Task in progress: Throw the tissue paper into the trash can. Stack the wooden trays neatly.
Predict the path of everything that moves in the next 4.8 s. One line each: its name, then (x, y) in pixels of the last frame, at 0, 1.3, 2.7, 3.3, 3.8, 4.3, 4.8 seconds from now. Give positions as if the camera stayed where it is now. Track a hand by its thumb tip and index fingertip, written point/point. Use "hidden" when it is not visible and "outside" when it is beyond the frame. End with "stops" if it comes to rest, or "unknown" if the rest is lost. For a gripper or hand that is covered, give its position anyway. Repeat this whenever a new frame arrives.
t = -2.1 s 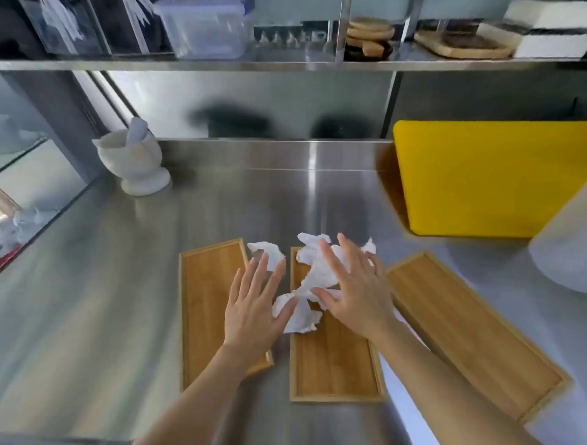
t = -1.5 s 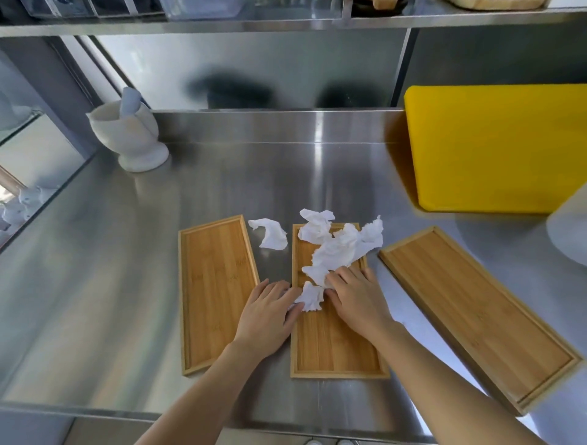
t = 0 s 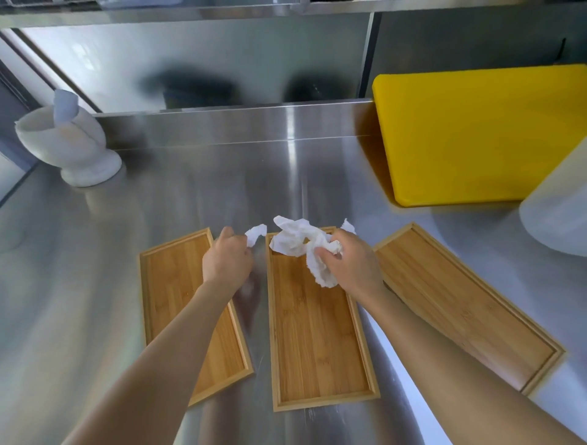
large crumpled white tissue wad: (314, 247) (336, 253) outside outside stops
small crumpled white tissue: (255, 234) (311, 257) outside outside outside hidden hidden
left hand: (239, 244)/(240, 251) (308, 258)/(305, 247) outside outside outside outside (505, 318)/(469, 275)
right hand: (317, 244)/(325, 245) (344, 240)/(348, 237) outside outside outside outside outside

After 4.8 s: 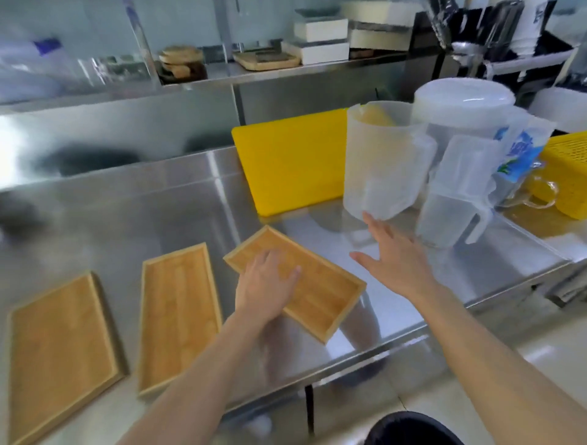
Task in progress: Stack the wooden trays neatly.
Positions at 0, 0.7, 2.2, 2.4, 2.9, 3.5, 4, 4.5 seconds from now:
rectangular wooden tray: (298, 282) (292, 278) (179, 294) (182, 305) (168, 309) (173, 308) (172, 307) (154, 307)
rectangular wooden tray: (179, 314) (179, 314) (179, 314) (179, 314) (195, 374) (207, 368) (211, 365) (215, 370)
left hand: (297, 264)/(279, 244) (304, 288)/(280, 285) (147, 326)/(143, 306) (155, 346)/(135, 325) (175, 379)/(135, 328) (169, 378)/(129, 342) (168, 377)/(132, 342) (57, 358)/(42, 352)
right hand: (351, 248)/(366, 207) (327, 289)/(345, 272) (214, 300)/(226, 313) (212, 313)/(222, 310) (177, 362)/(206, 300) (196, 373)/(213, 303) (198, 365)/(214, 302) (119, 339)/(136, 303)

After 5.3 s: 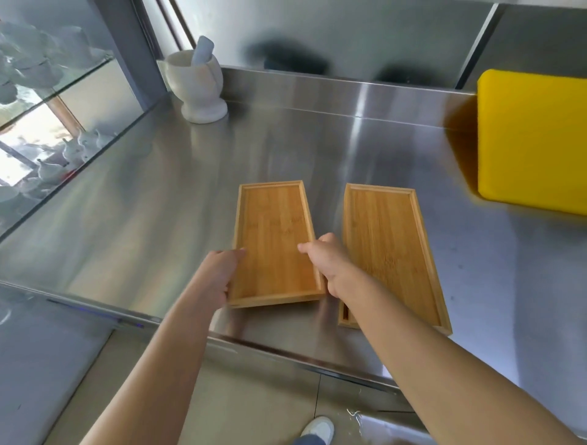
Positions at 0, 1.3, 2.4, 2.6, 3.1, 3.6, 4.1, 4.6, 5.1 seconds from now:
rectangular wooden tray: (391, 253) (391, 253) (391, 326) (391, 326) (394, 327) (399, 329) (398, 328) (391, 325) (396, 320)
rectangular wooden tray: (350, 326) (350, 326) (370, 321) stops
rectangular wooden tray: (274, 241) (396, 255) (394, 251) (394, 251) (396, 252) (399, 252) (397, 251) (392, 248) (393, 244)
left hand: (245, 248)/(241, 255) (360, 269)/(359, 247) (374, 319)/(349, 264) (371, 322)/(350, 264) (378, 325)/(350, 267) (373, 317)/(348, 269) (372, 317)/(348, 270) (354, 258)/(345, 274) (349, 255)/(338, 269)
right hand: (299, 244)/(311, 238) (438, 270)/(438, 280) (394, 331)/(427, 264) (397, 332)/(430, 264) (398, 337)/(434, 265) (402, 332)/(428, 260) (401, 330)/(424, 261) (434, 275)/(420, 270) (438, 265)/(425, 264)

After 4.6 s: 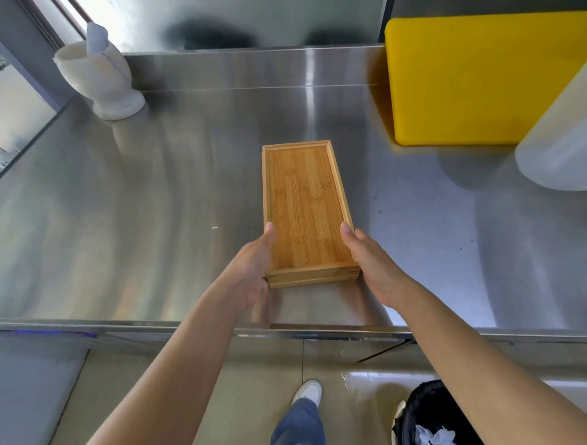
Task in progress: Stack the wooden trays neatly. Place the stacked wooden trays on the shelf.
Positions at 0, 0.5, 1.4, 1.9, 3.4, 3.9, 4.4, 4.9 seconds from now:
rectangular wooden tray: (313, 276) (317, 271) (297, 217) (274, 120) outside outside outside outside
rectangular wooden tray: (314, 282) (318, 278) (297, 224) (274, 126) outside outside outside outside
rectangular wooden tray: (306, 206) (307, 202) (286, 151) (265, 43) outside outside stops
left hand: (271, 222)/(275, 241) (268, 220)/(268, 237) (254, 176)/(265, 183) (224, 69)/(239, 76) outside outside outside outside
right hand: (341, 222)/(342, 222) (345, 212)/(346, 216) (331, 166)/(327, 169) (314, 57)/(307, 62) outside outside outside outside

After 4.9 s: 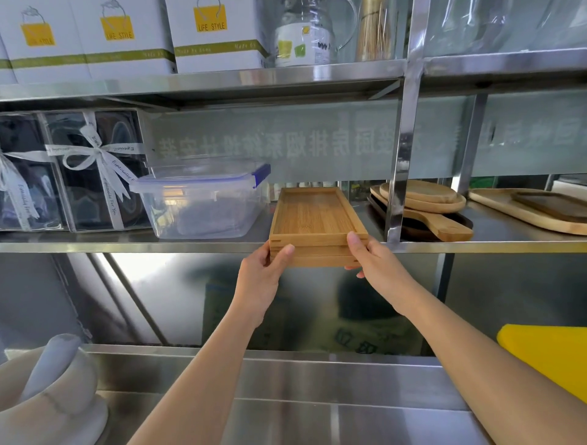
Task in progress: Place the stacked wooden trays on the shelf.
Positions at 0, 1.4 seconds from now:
rectangular wooden tray: (317, 250) (314, 224)
rectangular wooden tray: (317, 261) (314, 234)
rectangular wooden tray: (316, 214) (315, 202)
left hand: (291, 241)/(290, 241) (279, 231)/(276, 224)

